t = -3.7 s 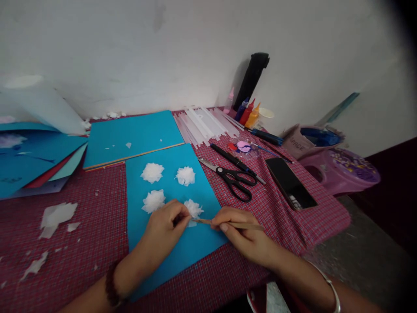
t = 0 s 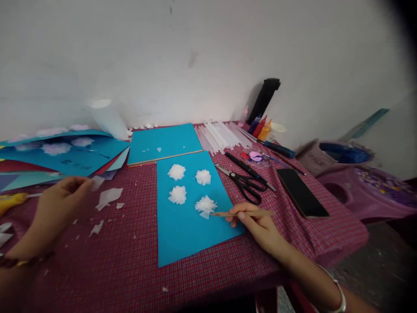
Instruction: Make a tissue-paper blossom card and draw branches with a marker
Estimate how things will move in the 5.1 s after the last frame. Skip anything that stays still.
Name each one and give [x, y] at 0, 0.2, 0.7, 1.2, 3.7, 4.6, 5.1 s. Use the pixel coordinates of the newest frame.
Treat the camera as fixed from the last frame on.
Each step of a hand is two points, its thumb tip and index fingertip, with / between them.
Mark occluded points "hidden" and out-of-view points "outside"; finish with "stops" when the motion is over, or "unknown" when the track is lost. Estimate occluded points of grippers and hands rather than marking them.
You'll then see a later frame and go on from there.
flat wooden stick: [241, 214] [233, 229] [242, 222] [251, 219] [244, 210] [239, 217] [244, 217]
small white tissue piece: [96, 183] [136, 185] [198, 207] [206, 210] hidden hidden hidden
small white tissue piece: hidden hidden hidden hidden [108, 187] [199, 212] [206, 212]
left hand: [96, 180]/[93, 186] [132, 185]/[129, 189] [196, 209]/[193, 213] [203, 212]/[202, 212] [101, 188]/[103, 194] [200, 211]/[197, 218] [201, 211]/[201, 209]
right hand: [237, 214]/[231, 219] [227, 229]/[217, 229] [233, 221]/[224, 222] [243, 216]/[233, 217] [239, 204]/[232, 212] [232, 216]/[224, 218] [237, 214]/[229, 216]

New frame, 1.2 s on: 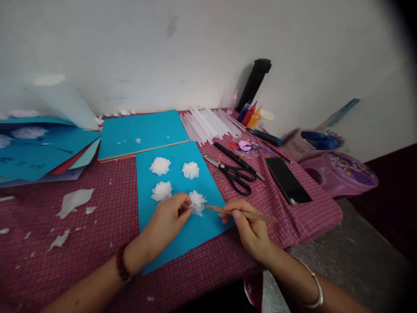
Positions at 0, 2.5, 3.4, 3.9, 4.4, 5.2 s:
flat wooden stick: [241, 214] [233, 203] [229, 212] [234, 212] [238, 210] [223, 225]
small white tissue piece: hidden [68, 191] [185, 210] [194, 209] [194, 224] [193, 207]
left hand: [190, 208]/[190, 208] [56, 193]/[61, 199] [186, 209]/[183, 216] [189, 208]/[189, 205] [189, 216]/[191, 224] [188, 203]/[188, 207]
right hand: [233, 211]/[223, 213] [228, 198]/[221, 206] [221, 211]/[213, 215] [226, 209]/[218, 212] [232, 208]/[225, 211] [215, 223]/[204, 223]

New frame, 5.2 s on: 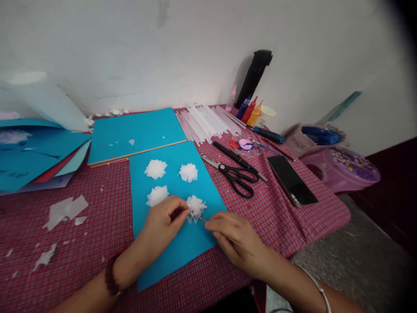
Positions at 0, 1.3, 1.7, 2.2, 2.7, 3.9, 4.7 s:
flat wooden stick: [225, 235] [246, 200] [247, 208] [241, 207] [242, 207] [232, 221] [230, 222]
small white tissue piece: hidden hidden hidden [56, 213] [50, 217] [184, 215] [189, 209]
left hand: [186, 209]/[186, 214] [173, 214]/[172, 231] [183, 290]/[163, 278] [63, 214]/[56, 217] [54, 223]/[44, 227] [183, 225]/[182, 211] [185, 215]/[186, 208]
right hand: [215, 233]/[203, 233] [248, 196]/[240, 205] [235, 202]/[231, 209] [231, 204]/[228, 209] [231, 204]/[228, 209] [216, 220]/[205, 219] [219, 220]/[207, 218]

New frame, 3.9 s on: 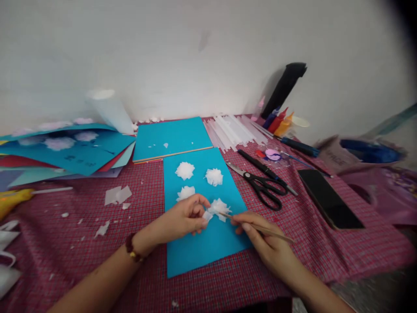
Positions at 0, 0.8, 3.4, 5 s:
flat wooden stick: [255, 227] [254, 228] [271, 230] [244, 197]
small white tissue piece: [124, 194] [124, 194] [115, 189] hidden
left hand: [208, 223]/[205, 211] [208, 215]/[208, 209] [116, 187]/[111, 192] [218, 270]/[218, 269]
right hand: [239, 224]/[228, 221] [242, 224]/[231, 220] [250, 227]/[242, 230] [239, 201]/[231, 201]

